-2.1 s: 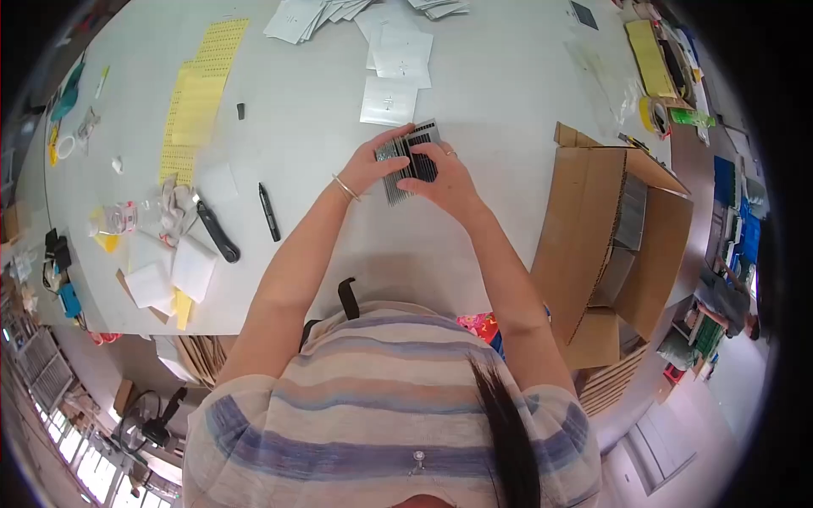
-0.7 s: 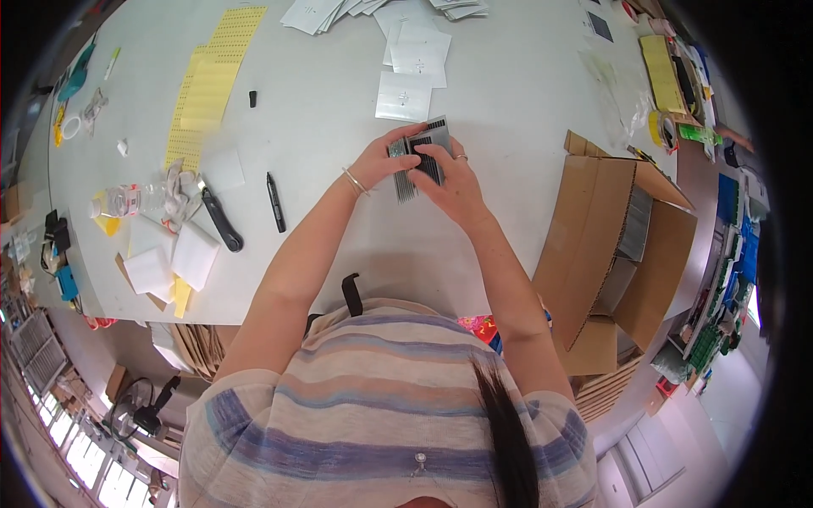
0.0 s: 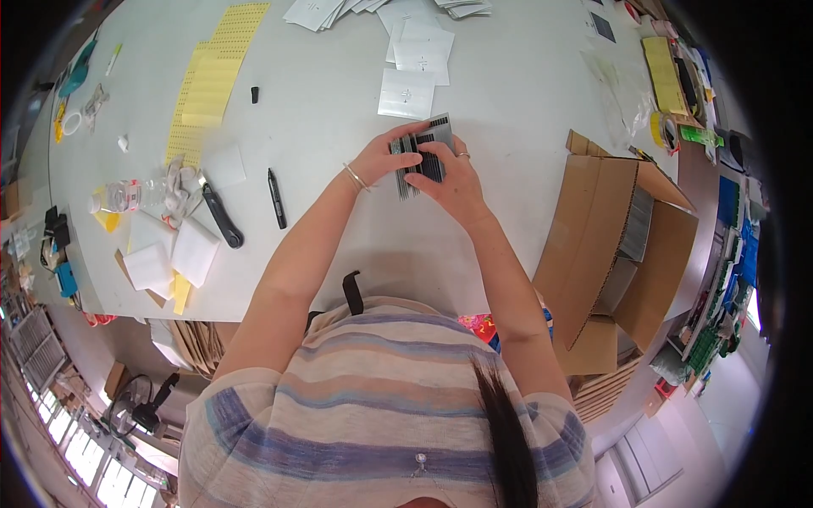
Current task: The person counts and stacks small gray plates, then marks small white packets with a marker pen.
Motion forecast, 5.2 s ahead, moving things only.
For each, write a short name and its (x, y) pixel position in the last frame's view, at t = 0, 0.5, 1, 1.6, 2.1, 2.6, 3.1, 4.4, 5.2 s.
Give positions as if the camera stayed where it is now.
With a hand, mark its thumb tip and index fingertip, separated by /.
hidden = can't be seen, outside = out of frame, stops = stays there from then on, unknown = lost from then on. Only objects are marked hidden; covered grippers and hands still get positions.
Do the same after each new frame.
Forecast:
stack of small gray plates: (422, 155) (424, 155) (415, 162) (435, 197) (485, 244) (591, 273) (564, 243) hidden hidden
stack of small gray plates: (417, 60) (417, 60) (417, 60) (417, 60) (417, 60) (417, 60) (417, 60) (413, 61) (404, 76)
left hand: (419, 156)/(425, 125) (420, 156)/(428, 125) (425, 155)/(428, 110) (422, 214)/(429, 158) (462, 261)/(471, 169) (404, 231)/(410, 190) (379, 221)/(382, 195) (400, 136)/(384, 106) (394, 120)/(384, 92)
right hand: (409, 180)/(425, 150) (416, 175)/(427, 147) (408, 202)/(442, 142) (431, 215)/(456, 181) (485, 277)/(507, 230) (588, 294)/(607, 276) (564, 258)/(573, 238) (424, 65)/(417, 19) (399, 62)/(404, 13)

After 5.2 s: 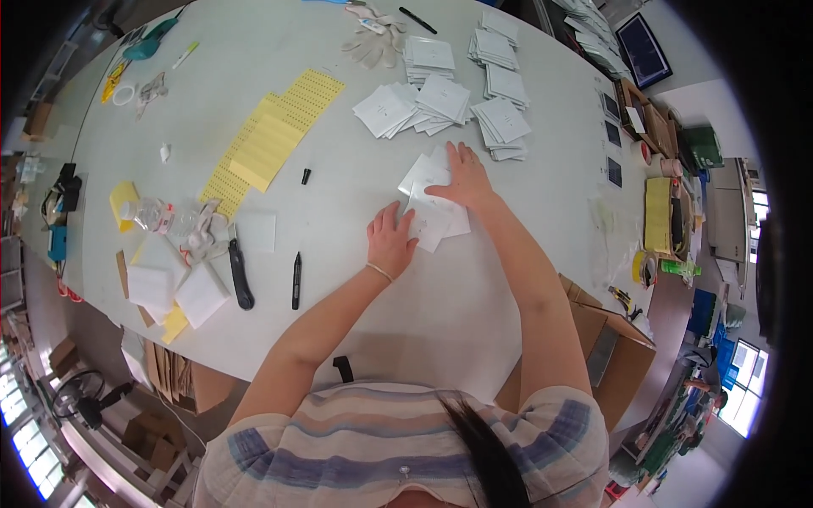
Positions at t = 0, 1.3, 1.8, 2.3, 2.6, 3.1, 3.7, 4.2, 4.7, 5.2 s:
stack of small gray plates: (433, 203) (406, 241) (407, 260) (409, 259) (407, 254) (410, 259) (407, 285) (414, 279) (416, 262) (402, 282)
left hand: (412, 239)/(412, 213) (407, 258)/(394, 234) (404, 297)/(359, 247) (410, 265)/(403, 232) (408, 263)/(406, 251) (407, 271)/(410, 254) (403, 290)/(412, 260) (409, 285)/(412, 233) (402, 271)/(411, 225) (412, 282)/(411, 241)
right hand: (431, 185)/(450, 140) (411, 211)/(410, 191) (422, 232)/(427, 227) (425, 250)/(427, 240) (471, 131)/(514, 101) (482, 141)/(510, 104) (468, 210)/(493, 167) (406, 274)/(406, 251) (446, 269)/(432, 251) (425, 289)/(422, 273)

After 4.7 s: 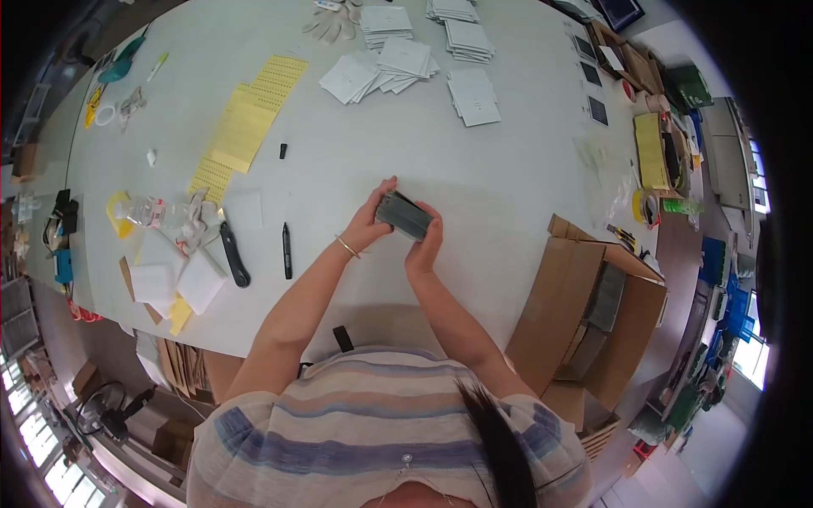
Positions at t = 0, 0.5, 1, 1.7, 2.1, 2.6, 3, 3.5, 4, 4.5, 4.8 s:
stack of small gray plates: (403, 216) (392, 238) stops
left hand: (391, 228)/(394, 181) (402, 236)/(396, 197) stops
right hand: (435, 221)/(419, 205) (417, 243)/(413, 228) (399, 245)/(399, 213) (399, 244)/(399, 212) (398, 253)/(395, 221) (394, 258)/(399, 225) (393, 257)/(399, 225) (392, 256)/(390, 226) stops

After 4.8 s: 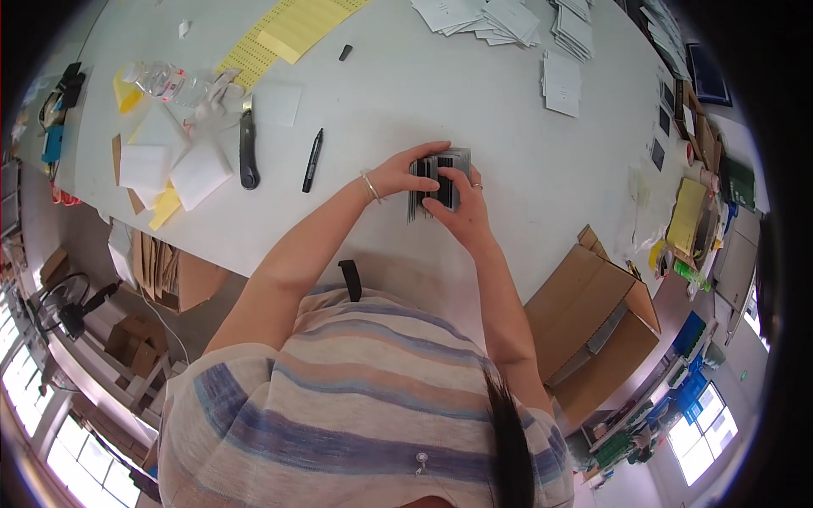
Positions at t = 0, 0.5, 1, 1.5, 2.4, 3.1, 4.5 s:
stack of small gray plates: (437, 180) (423, 183) (427, 190) (426, 185) (432, 198) (585, 367) (588, 357)
left hand: (436, 187)/(448, 145) (436, 188)/(444, 133) (436, 196)/(449, 159) (437, 192)/(450, 137) (410, 222)/(451, 184) (427, 273)/(449, 228) (401, 238)/(405, 223)
right hand: (428, 203)/(442, 171) (429, 208)/(449, 153) (546, 113)/(562, 106) (425, 215)/(446, 194) (422, 220)/(459, 203) (571, 377)/(593, 372) (557, 349)/(587, 327)

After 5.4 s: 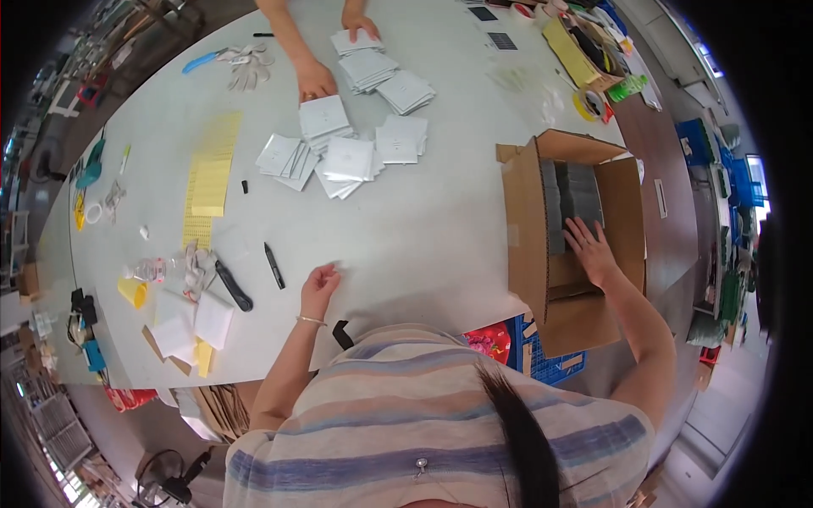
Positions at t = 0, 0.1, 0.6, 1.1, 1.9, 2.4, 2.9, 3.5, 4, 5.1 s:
stack of white-backed gray plates: (347, 164) (347, 164) (369, 197) (368, 204) (367, 219) (374, 265) (373, 239) (355, 233) (357, 239) (361, 252)
left hand: (338, 278)/(335, 268) (325, 257)/(314, 244) (353, 207)/(332, 217) (343, 215)/(326, 208) (359, 230)/(354, 216) (363, 280)/(369, 250) (368, 250)/(369, 225) (370, 250)/(358, 219) (370, 253)/(362, 232) (372, 267)/(371, 239)
right hand: (581, 252)/(569, 230) (598, 243)/(584, 211) (385, 204)/(405, 182) (362, 205)/(381, 200) (374, 216)/(380, 205) (388, 252)/(380, 254) (402, 215)/(392, 245) (388, 219)/(385, 203) (412, 183)/(413, 136) (380, 234)/(373, 213)

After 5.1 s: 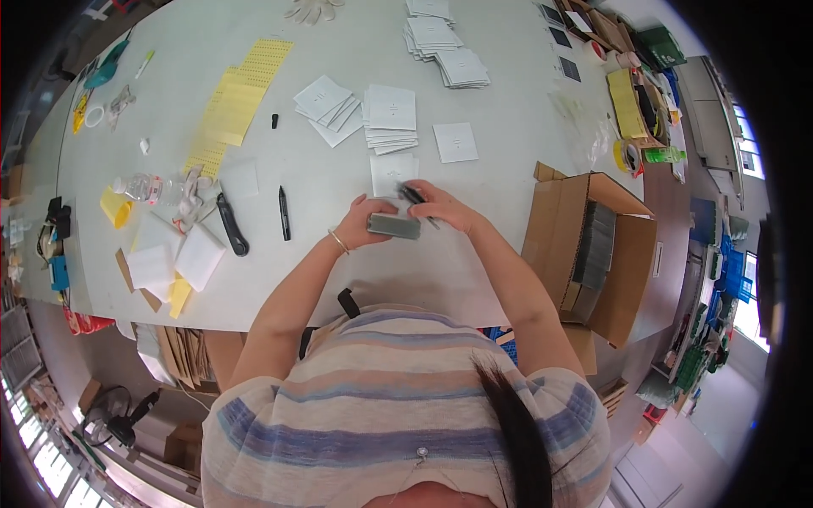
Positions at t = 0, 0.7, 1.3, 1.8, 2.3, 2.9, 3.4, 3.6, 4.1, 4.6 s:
stack of white-backed gray plates: (394, 226) (392, 232) (382, 251) (383, 251) stops
left hand: (386, 241)/(392, 213) (390, 244)/(380, 196) (390, 246)/(388, 209) stops
right hand: (410, 212)/(403, 188) (429, 213)/(413, 203) (399, 251)/(401, 238) (391, 259)/(392, 225) (401, 257)/(398, 225) (385, 267)/(393, 237) (386, 265)/(391, 236) (388, 258)/(389, 229) (379, 271)/(386, 241) (381, 269)/(387, 242)

